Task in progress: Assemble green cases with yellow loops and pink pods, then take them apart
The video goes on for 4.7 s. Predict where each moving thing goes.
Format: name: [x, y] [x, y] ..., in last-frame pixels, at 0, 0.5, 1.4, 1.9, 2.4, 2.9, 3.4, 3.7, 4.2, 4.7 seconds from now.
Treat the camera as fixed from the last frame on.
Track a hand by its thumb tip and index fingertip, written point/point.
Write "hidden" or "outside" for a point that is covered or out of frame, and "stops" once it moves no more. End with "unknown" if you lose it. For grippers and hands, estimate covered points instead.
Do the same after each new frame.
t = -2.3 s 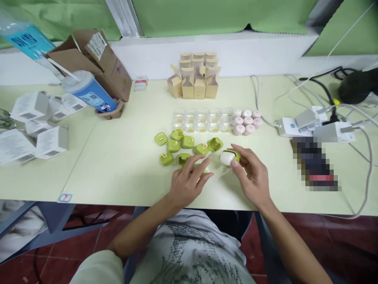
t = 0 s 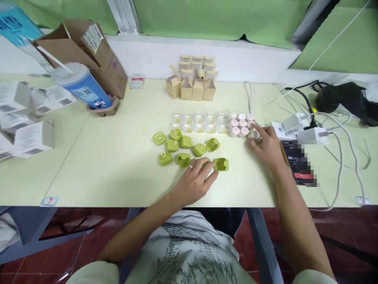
left hand: [210, 174]/[214, 172] [210, 174]/[213, 175] [212, 174]/[213, 175] [211, 174]/[212, 176] [211, 175]/[212, 177] [212, 176]/[212, 177] [209, 171]/[212, 171] [202, 169]/[206, 159] [206, 170]/[211, 157] [204, 167]/[209, 163]
right hand: [250, 140]/[251, 125] [251, 138]/[256, 123] [252, 138]/[247, 130] [252, 138]/[250, 126] [253, 139]/[247, 131] [251, 138]/[250, 130] [249, 138]/[250, 129] [267, 135]/[263, 126] [205, 170]/[204, 159] [208, 168]/[202, 156]

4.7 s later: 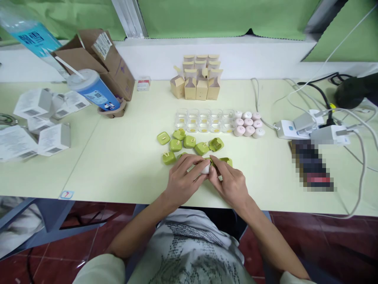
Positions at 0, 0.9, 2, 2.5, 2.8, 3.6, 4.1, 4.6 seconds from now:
pale pink round pod: [206, 168] [207, 166] [260, 141] hidden hidden hidden hidden [260, 143]
green plastic case: [163, 138] [163, 138] [163, 138] [163, 138] [158, 125] [204, 114] [206, 116] [176, 115]
small yellow loop: hidden hidden hidden [162, 137] [151, 123] hidden hidden [242, 119]
left hand: [206, 167]/[210, 163] [206, 171]/[205, 154] [200, 164]/[207, 153] [168, 146]/[172, 134] [161, 134]/[164, 122] [208, 107]/[207, 114] [211, 104]/[206, 116] [179, 127]/[174, 108]
right hand: [210, 168]/[203, 156] [208, 175]/[201, 163] [257, 146]/[261, 137] [230, 135]/[223, 135] [230, 130]/[223, 130] [205, 115]/[207, 117] [203, 120]/[209, 117] [245, 128]/[244, 128]

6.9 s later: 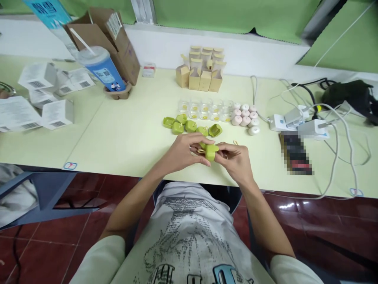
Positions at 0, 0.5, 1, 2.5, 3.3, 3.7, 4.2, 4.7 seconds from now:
green plastic case: [211, 151] [183, 139] [162, 133] [168, 128] stops
green plastic case: [184, 141] [184, 141] [184, 141] [192, 153] [199, 147] [200, 152] [172, 150] [163, 142]
small yellow loop: [201, 151] [232, 139] [241, 140] stops
left hand: [216, 166]/[215, 147] [183, 147]/[189, 130] [161, 141]/[165, 127] [198, 159]/[197, 151] [202, 154]/[204, 146] [204, 158]/[206, 150] [171, 155]/[174, 148] [157, 146]/[157, 144]
right hand: [208, 153]/[209, 153] [234, 141]/[235, 142] [242, 137]/[240, 144] [194, 153]/[193, 156] [204, 151]/[202, 152] [202, 152]/[200, 155] [244, 139]/[242, 140] [245, 136]/[245, 143]

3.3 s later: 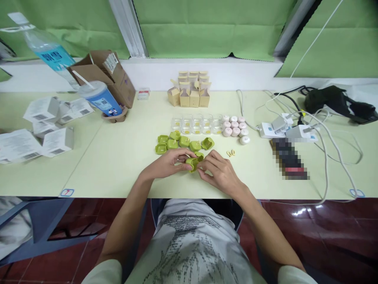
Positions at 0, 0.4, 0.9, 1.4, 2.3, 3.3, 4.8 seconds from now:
green plastic case: [199, 157] [199, 157] [199, 157] [199, 157] [196, 159] [199, 159] [184, 165]
green plastic case: [192, 163] [193, 168] [167, 168] [159, 160] [162, 158] stops
small yellow loop: hidden hidden [232, 150] [238, 152] stops
left hand: [195, 170]/[197, 161] [198, 173]/[200, 165] [167, 173]/[170, 165] [153, 164]/[153, 163] [160, 162]/[157, 168] [201, 167]/[202, 152] [182, 171]/[183, 168]
right hand: [198, 167]/[196, 167] [196, 168]/[194, 170] [235, 151]/[233, 152] [237, 147]/[238, 154] [200, 163]/[199, 163] [203, 161]/[199, 164] [215, 163]/[213, 160]

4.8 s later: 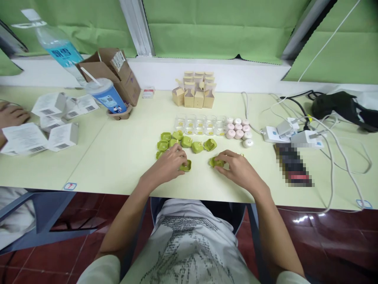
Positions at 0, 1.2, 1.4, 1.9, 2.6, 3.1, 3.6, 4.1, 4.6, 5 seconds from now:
green plastic case: [216, 163] [201, 167] [206, 164] [200, 163] [201, 168] stops
green plastic case: [210, 145] [210, 145] [210, 145] [210, 145] [210, 144] [200, 155] [206, 163] [205, 165] [206, 165] [213, 168]
small yellow loop: hidden hidden hidden [219, 160] [235, 154] hidden hidden hidden hidden hidden
left hand: [183, 171]/[184, 169] [204, 180]/[204, 164] [195, 166]/[196, 161] [202, 170]/[206, 156] [190, 155]/[191, 150] [206, 166]/[203, 144] [210, 178]/[205, 157] [208, 176]/[210, 159] [208, 177]/[208, 161] [213, 175]/[213, 163]
right hand: [217, 165]/[214, 162] [201, 170]/[201, 170] [213, 166]/[211, 165] [222, 163]/[220, 161] [209, 155]/[207, 146] [204, 160]/[199, 163] [206, 163]/[205, 165] [204, 167]/[206, 167] [205, 168]/[206, 168] [241, 153]/[240, 156]

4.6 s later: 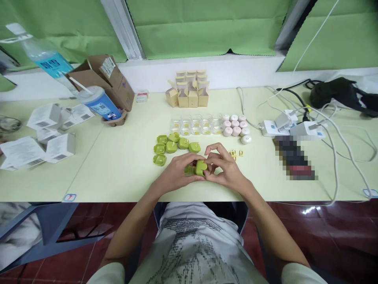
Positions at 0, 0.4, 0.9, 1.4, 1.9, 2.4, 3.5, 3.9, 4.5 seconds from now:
green plastic case: [201, 167] [210, 168] stops
green plastic case: [171, 147] [171, 147] hidden hidden hidden [194, 157] [199, 166] [200, 168] [176, 153]
small yellow loop: hidden hidden hidden hidden hidden hidden [190, 165] [190, 165] [236, 151]
left hand: [206, 178]/[205, 162] [212, 175]/[211, 162] [194, 157]/[194, 152] [175, 152]/[176, 150] [175, 156]/[178, 150] [185, 153]/[196, 144] [205, 174]/[207, 156] [204, 174]/[208, 160] [181, 157]/[182, 150]
right hand: [203, 169]/[203, 169] [239, 150]/[238, 154] [221, 153]/[225, 156] [232, 142]/[224, 147] [230, 147]/[220, 145] [211, 163]/[208, 158] [207, 170]/[203, 179] [204, 172]/[207, 181] [240, 150]/[238, 153]

